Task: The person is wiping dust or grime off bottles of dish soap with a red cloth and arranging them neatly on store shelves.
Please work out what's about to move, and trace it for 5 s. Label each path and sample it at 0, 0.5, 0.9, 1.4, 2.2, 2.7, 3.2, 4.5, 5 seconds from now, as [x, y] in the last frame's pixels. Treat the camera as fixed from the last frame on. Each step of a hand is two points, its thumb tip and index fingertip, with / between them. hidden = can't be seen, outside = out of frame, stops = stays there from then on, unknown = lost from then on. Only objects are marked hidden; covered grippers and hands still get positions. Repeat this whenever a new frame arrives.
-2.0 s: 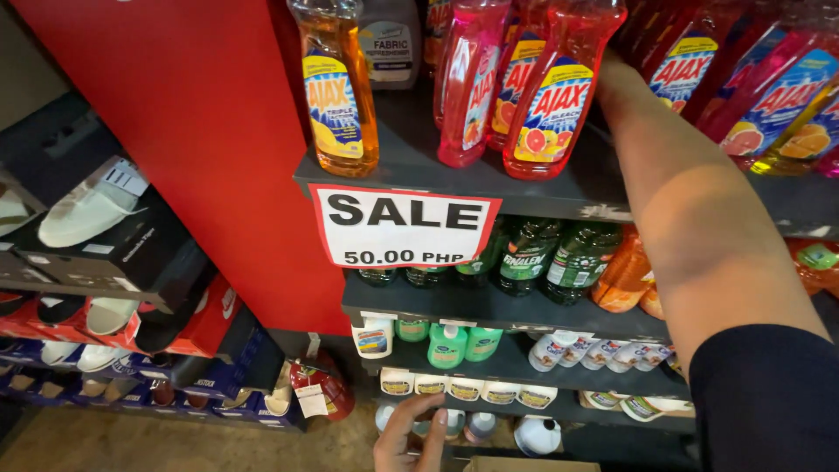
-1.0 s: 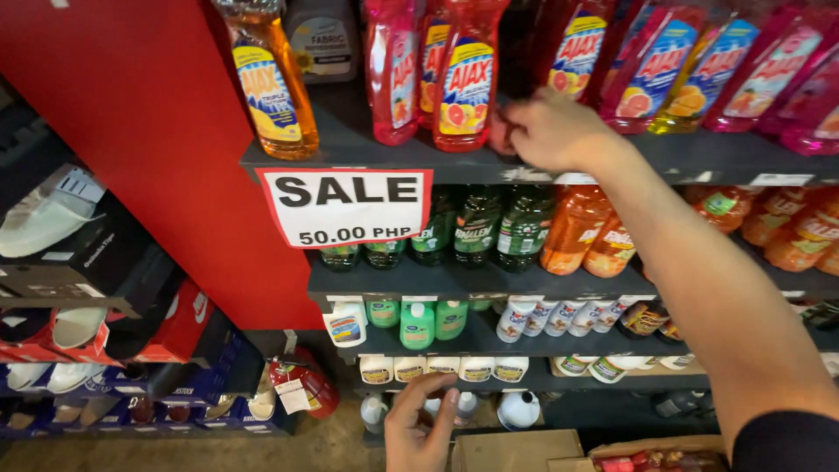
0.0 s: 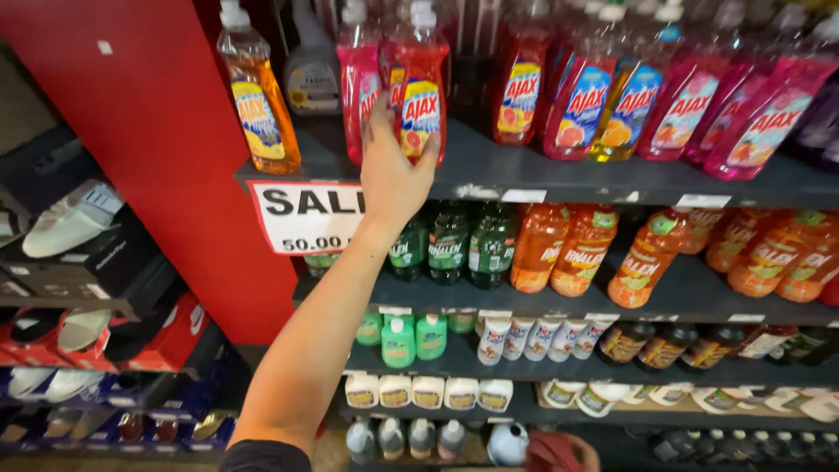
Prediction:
red cleaning cloth: [551, 454] [549, 460] [547, 467] [510, 355] [522, 316] [477, 303] [478, 296] [500, 363] [469, 348]
red Ajax dish soap bottle: [421, 94] [426, 97] [448, 320] [477, 322] [485, 372] [463, 367] [460, 316] [454, 356] [448, 332]
left hand: [432, 137]/[379, 91] [436, 138]/[405, 118] [452, 334]/[458, 311] [436, 341]/[476, 324] [444, 377]/[477, 359] [429, 372]/[455, 343] [433, 358]/[439, 332] [412, 356]/[456, 351] [416, 347]/[449, 319]

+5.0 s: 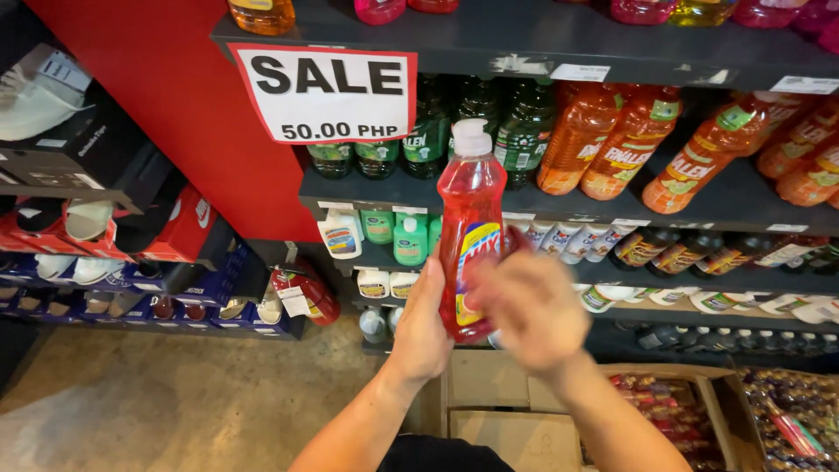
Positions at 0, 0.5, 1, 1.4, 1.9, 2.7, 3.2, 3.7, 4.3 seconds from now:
red cleaning cloth: [498, 262] [495, 251] [483, 283] [473, 292] [452, 283] [530, 300] [529, 232] [499, 258] [466, 291]
red Ajax dish soap bottle: [472, 243] [461, 211] [458, 202] [477, 204] [455, 216] [451, 213] [481, 243] [458, 237] [452, 237]
left hand: [435, 259]/[473, 228] [419, 239]/[467, 217] [424, 228]/[483, 207] [455, 231]/[475, 199] [386, 236]/[449, 201] [435, 234]/[464, 221] [463, 247]/[463, 212] [446, 241]/[452, 211] [421, 225]/[478, 230]
right hand: [484, 285]/[484, 261] [489, 273]/[492, 260] [492, 289]/[497, 270] [469, 314]/[469, 294] [459, 295]/[449, 277] [538, 304]/[542, 287] [522, 239]/[528, 219] [501, 274]/[500, 260] [475, 309]/[466, 287]

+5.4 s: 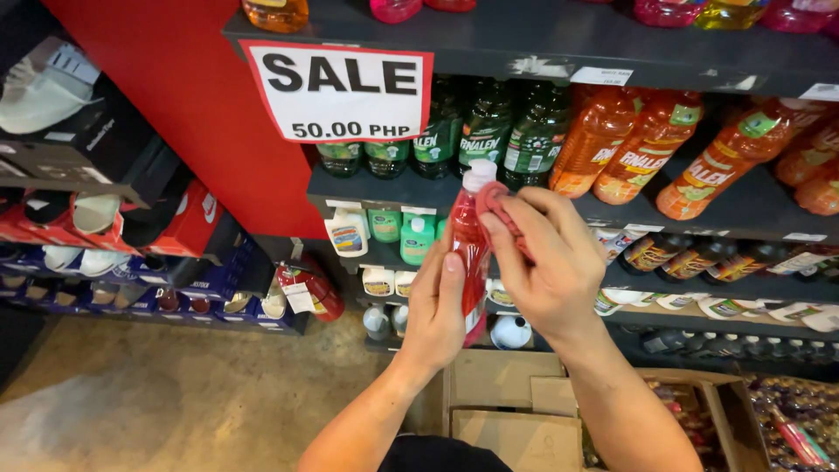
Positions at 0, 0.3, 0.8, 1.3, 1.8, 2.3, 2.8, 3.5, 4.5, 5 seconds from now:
red cleaning cloth: [501, 210] [496, 214] [493, 256] [445, 312] [456, 334] [496, 322] [513, 343] [544, 349] [526, 373] [657, 177]
red Ajax dish soap bottle: [472, 260] [477, 270] [478, 275] [453, 246] [448, 248] [439, 256] [466, 251] [500, 240] [521, 261] [593, 35]
left hand: [449, 255]/[459, 215] [447, 265]/[464, 229] [444, 270]/[481, 242] [415, 246]/[464, 239] [403, 239]/[461, 234] [408, 235]/[449, 239] [443, 231]/[477, 242] [467, 231]/[488, 210] [514, 256]/[525, 234] [609, 89]/[594, 18]
right hand: [489, 218]/[501, 198] [489, 222]/[504, 204] [512, 261]/[525, 244] [466, 315]/[465, 297] [458, 353]/[463, 333] [497, 318]/[498, 305] [516, 329]/[517, 316] [510, 337]/[558, 309] [533, 335]/[539, 303] [684, 140]/[743, 113]

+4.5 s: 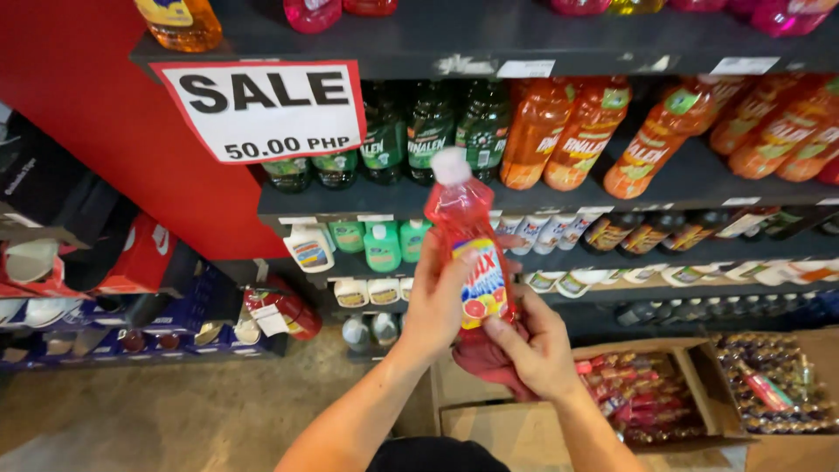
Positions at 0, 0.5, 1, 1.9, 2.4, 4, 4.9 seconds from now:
red cleaning cloth: [490, 361] [583, 155] [601, 24] [594, 20] [478, 6] hidden [546, 253]
red Ajax dish soap bottle: [472, 252] [502, 27] outside outside stops
left hand: [459, 248]/[470, 224] [521, 76]/[497, 8] outside outside [384, 48]/[365, 29] [356, 49]/[345, 35] [444, 287]/[488, 293]
right hand: [493, 322]/[496, 290] [602, 118]/[649, 86] outside outside outside unknown

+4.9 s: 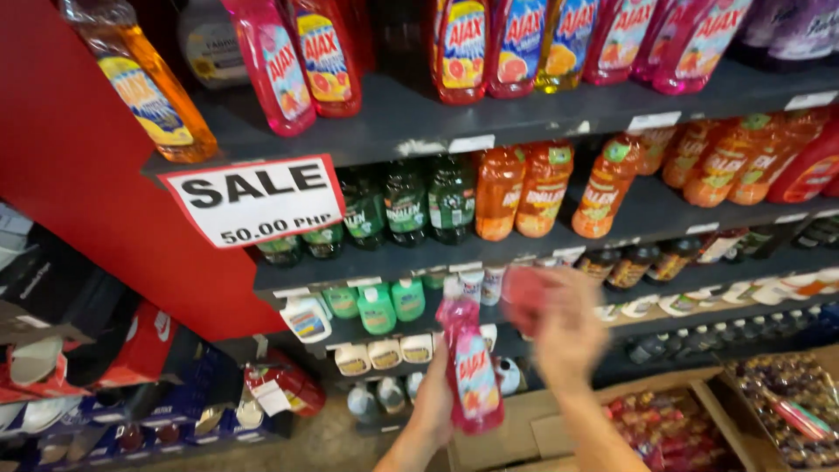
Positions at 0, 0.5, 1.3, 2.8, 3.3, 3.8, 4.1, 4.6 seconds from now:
red cleaning cloth: [524, 296] [491, 266] [499, 291] [453, 311] [458, 338] [449, 360] [481, 364] [460, 385]
pink Ajax dish soap bottle: [471, 361] [487, 323] [470, 342] [416, 302] [389, 291] [389, 292] [428, 307] [425, 313]
left hand: [438, 340]/[482, 341] [452, 305]/[490, 293] [435, 326]/[473, 307] [378, 302]/[443, 289] [347, 289]/[414, 274] [342, 290]/[409, 274] [403, 292]/[427, 283] [397, 293]/[409, 267]
right hand: [547, 293]/[542, 280] [479, 300]/[480, 278] [488, 295]/[492, 279] [444, 348]/[440, 334] [454, 352]/[456, 344] [457, 369]/[462, 355] [478, 348]/[477, 328] [472, 383]/[466, 367]

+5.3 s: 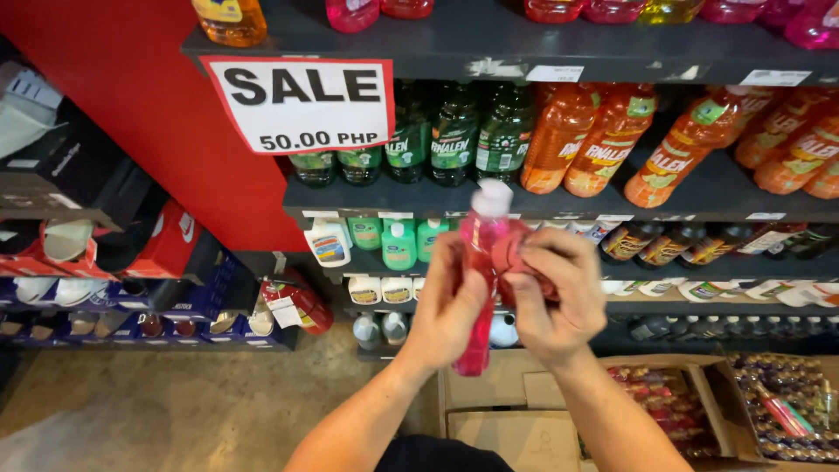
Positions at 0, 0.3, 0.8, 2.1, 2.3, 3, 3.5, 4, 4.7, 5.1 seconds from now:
red cleaning cloth: [518, 260] [504, 219] [470, 248] [491, 263] [511, 301] [497, 326] [491, 225] [476, 228] [470, 301] [512, 276]
pink Ajax dish soap bottle: [480, 282] [469, 281] [470, 262] [430, 224] [432, 223] [447, 240] [476, 258] [477, 252] [434, 221] [441, 226]
left hand: [476, 270]/[477, 239] [474, 270]/[476, 242] [444, 246]/[477, 231] [379, 199]/[438, 180] [373, 198]/[447, 188] [412, 208]/[445, 197] [451, 227]/[493, 213] [476, 248]/[479, 213] [371, 196]/[434, 161] [380, 201]/[445, 160]
right hand: [502, 273]/[514, 260] [503, 231]/[509, 216] [483, 255]/[483, 245] [487, 285]/[490, 272] [505, 305]/[512, 290] [500, 326]/[501, 310] [492, 236]/[501, 217] [493, 233]/[500, 218] [481, 305]/[489, 293] [525, 292]/[530, 285]

